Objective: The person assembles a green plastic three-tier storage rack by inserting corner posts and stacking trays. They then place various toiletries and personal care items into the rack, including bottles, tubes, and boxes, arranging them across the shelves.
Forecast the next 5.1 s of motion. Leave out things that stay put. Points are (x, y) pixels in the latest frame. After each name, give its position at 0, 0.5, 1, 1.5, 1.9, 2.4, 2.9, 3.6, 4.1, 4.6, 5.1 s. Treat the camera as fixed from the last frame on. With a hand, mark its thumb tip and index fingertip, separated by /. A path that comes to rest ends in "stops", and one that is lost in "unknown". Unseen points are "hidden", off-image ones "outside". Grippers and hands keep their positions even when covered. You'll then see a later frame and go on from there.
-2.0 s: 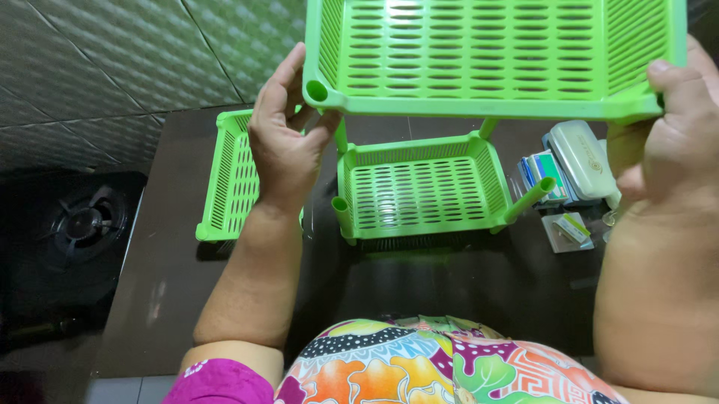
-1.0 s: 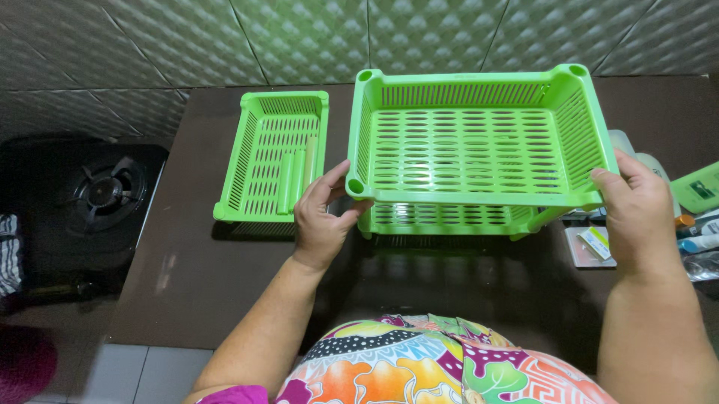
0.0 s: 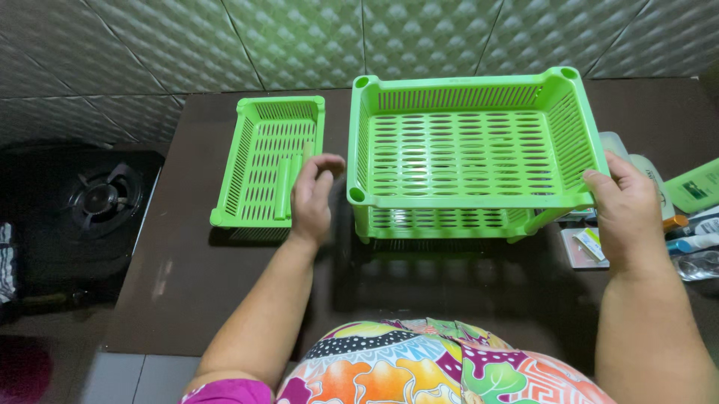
green slotted tray with open corner sockets: (466, 146) (464, 146) (467, 145) (458, 148) (455, 149) (454, 150) (456, 154) (453, 152) (451, 161) (456, 162) (450, 171)
left hand: (328, 173)/(338, 162) (350, 74)/(369, 86) (343, 71)/(362, 85) (341, 75)/(357, 87) (350, 79)/(360, 85) (361, 75)/(360, 92) (359, 78)/(356, 97) (358, 76)/(354, 93) (403, 158)/(375, 122) (409, 172)/(379, 132) (305, 156)/(300, 143)
right hand: (589, 173)/(580, 151) (609, 169)/(586, 165) (571, 208)/(574, 183) (565, 213)/(571, 187) (593, 119)/(597, 95) (536, 88)/(533, 69) (538, 91)/(530, 80) (538, 94)/(533, 77) (516, 144)/(537, 112) (514, 148)/(536, 115) (511, 149)/(532, 117)

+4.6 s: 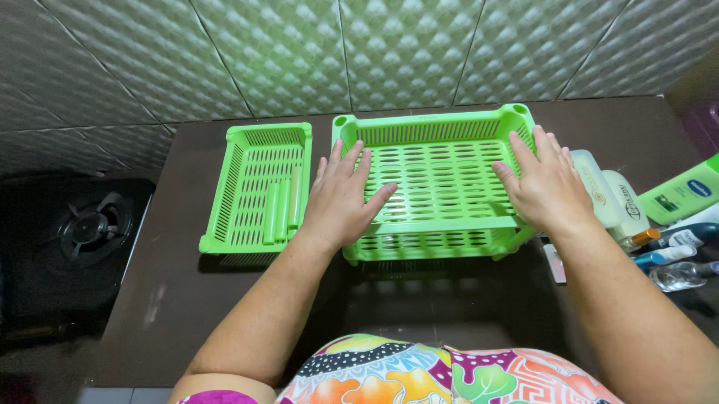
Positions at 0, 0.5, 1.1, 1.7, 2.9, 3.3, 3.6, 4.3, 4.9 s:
green plastic post: (271, 213) (273, 204) (274, 197) (320, 87) (333, 86) stops
green plastic post: (282, 209) (282, 209) (282, 209) hidden hidden (282, 204) (288, 204) (447, 197) (575, 77)
left hand: (393, 188)/(365, 150) (293, 174)/(288, 161) (278, 214)/(270, 208) (334, 92)/(325, 83) (342, 116)/(338, 101) (285, 207)/(272, 206) (292, 211)/(286, 207) (411, 220)/(417, 191) (399, 216)/(393, 198)
right hand: (496, 164)/(516, 133) (492, 165)/(511, 135) (487, 174)/(508, 143) (505, 167)/(514, 149) (506, 173)/(510, 159) (503, 171)/(508, 160) (507, 172)/(511, 160) (445, 186)/(438, 174) (571, 70)/(589, 51)

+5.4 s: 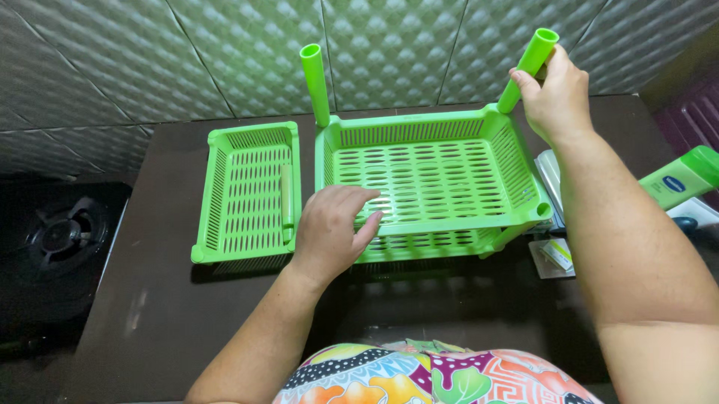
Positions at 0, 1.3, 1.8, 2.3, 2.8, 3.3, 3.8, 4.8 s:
yellowish-green plastic post: (288, 194) (276, 173) (425, 175) (592, 171) (606, 175) (584, 171) (583, 170) (573, 181)
green plastic post: (288, 233) (288, 233) (288, 233) (288, 233) (288, 233) (288, 233) (289, 211) (357, 197)
left hand: (379, 214)/(376, 196) (284, 189)/(277, 188) (402, 210)/(404, 177) (439, 223)/(439, 198) (436, 219)/(435, 211) (440, 225)/(440, 213) (291, 199)/(282, 189) (356, 219)/(351, 193)
right hand: (513, 73)/(534, 59) (499, 146)/(497, 135) (430, 208)/(434, 150) (561, 175)/(567, 157) (576, 177)/(593, 167) (553, 181)/(573, 168) (554, 207)/(579, 179) (356, 207)/(349, 177)

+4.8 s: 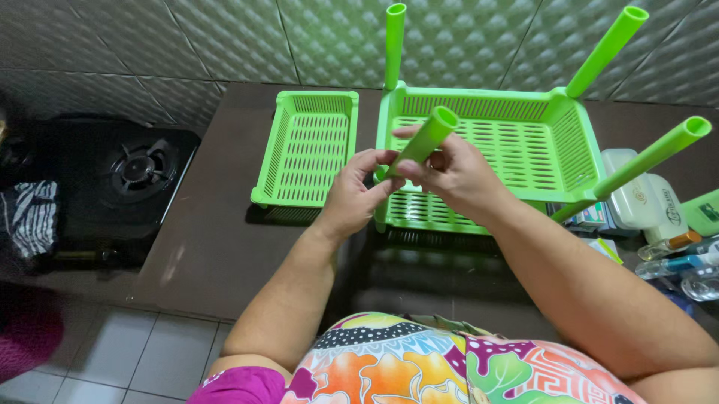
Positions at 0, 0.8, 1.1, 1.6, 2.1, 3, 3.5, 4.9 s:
green slotted tray with capped corners: (308, 150) (308, 150) (308, 150) (308, 150) (308, 150) (306, 148) (268, 131) outside
green plastic post: (418, 146) (396, 136) (387, 144) (388, 142) (385, 139) (382, 152) stops
left hand: (403, 183)/(400, 158) (401, 188)/(380, 161) (401, 189)/(383, 164) (400, 191)/(384, 169) (392, 187)/(376, 166) (311, 193)/(299, 197) (262, 183)/(256, 181) outside
right hand: (406, 168)/(403, 139) (384, 148)/(394, 141) (377, 160)/(386, 152) (379, 164)/(386, 156) (376, 160)/(385, 140) (448, 207)/(443, 189) (453, 211)/(448, 195) outside

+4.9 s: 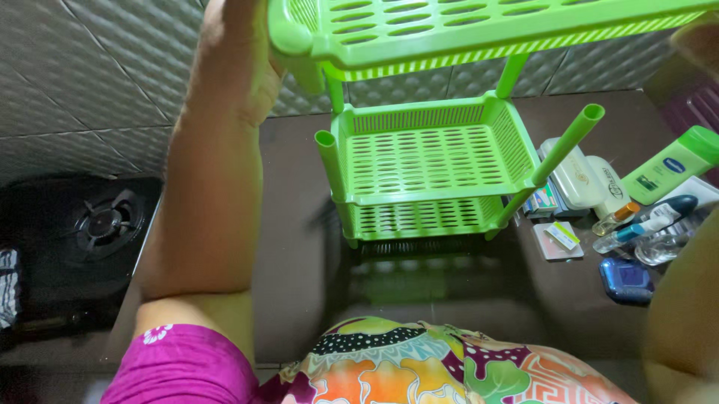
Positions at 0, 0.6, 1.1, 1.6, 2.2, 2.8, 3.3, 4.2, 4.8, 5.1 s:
green slotted tray with capped corners: (483, 17) (458, 60) (457, 71) (454, 73) (450, 79) (447, 90) (447, 93) (451, 104) (448, 77) (445, 85)
left hand: outside (319, 62)/(334, 51) (313, 50)/(340, 46) (309, 25)/(350, 40) (326, 27)/(348, 45) (326, 25)/(351, 40) (326, 27)/(345, 47) (328, 32)/(347, 45) (384, 59)/(364, 26) (391, 87)/(373, 46)
right hand: (670, 53)/(670, 38) (602, 77)/(625, 56) (585, 90)/(606, 73) (571, 96)/(592, 75) (590, 108)/(598, 65) (618, 79)/(614, 34) (537, 10)/(524, 31) (540, 14)/(533, 35) (522, 41)/(535, 10) (517, 63)/(531, 30)

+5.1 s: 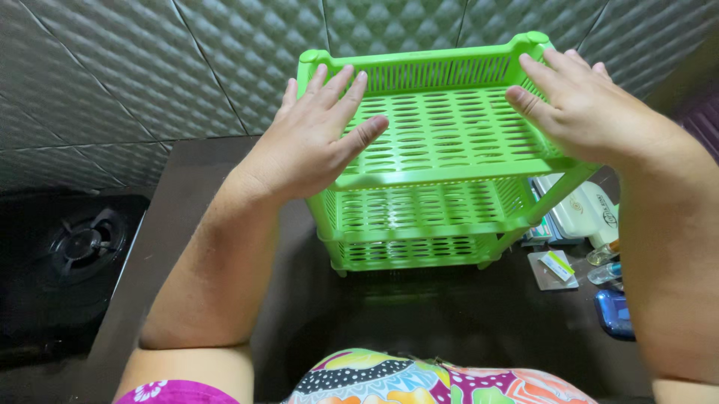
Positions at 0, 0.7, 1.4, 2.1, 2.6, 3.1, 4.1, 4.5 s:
green slotted tray with capped corners: (438, 121) (429, 117) (454, 120) stops
green Vaseline lotion bottle: (628, 226) (628, 226) (628, 226) (663, 190) outside (539, 20) stops
left hand: (379, 128)/(358, 76) (310, 133)/(324, 109) (308, 146)/(302, 101) (407, 282)/(413, 271) (430, 271)/(438, 263) (444, 225)/(451, 210) (446, 224)/(447, 217) (435, 217)/(447, 206)
right hand: (515, 96)/(530, 57) (542, 75)/(549, 45) (654, 79)/(645, 36) (656, 183)/(679, 149) (670, 52)/(697, 8) outside (497, 55)/outside (502, 58)/(501, 1)

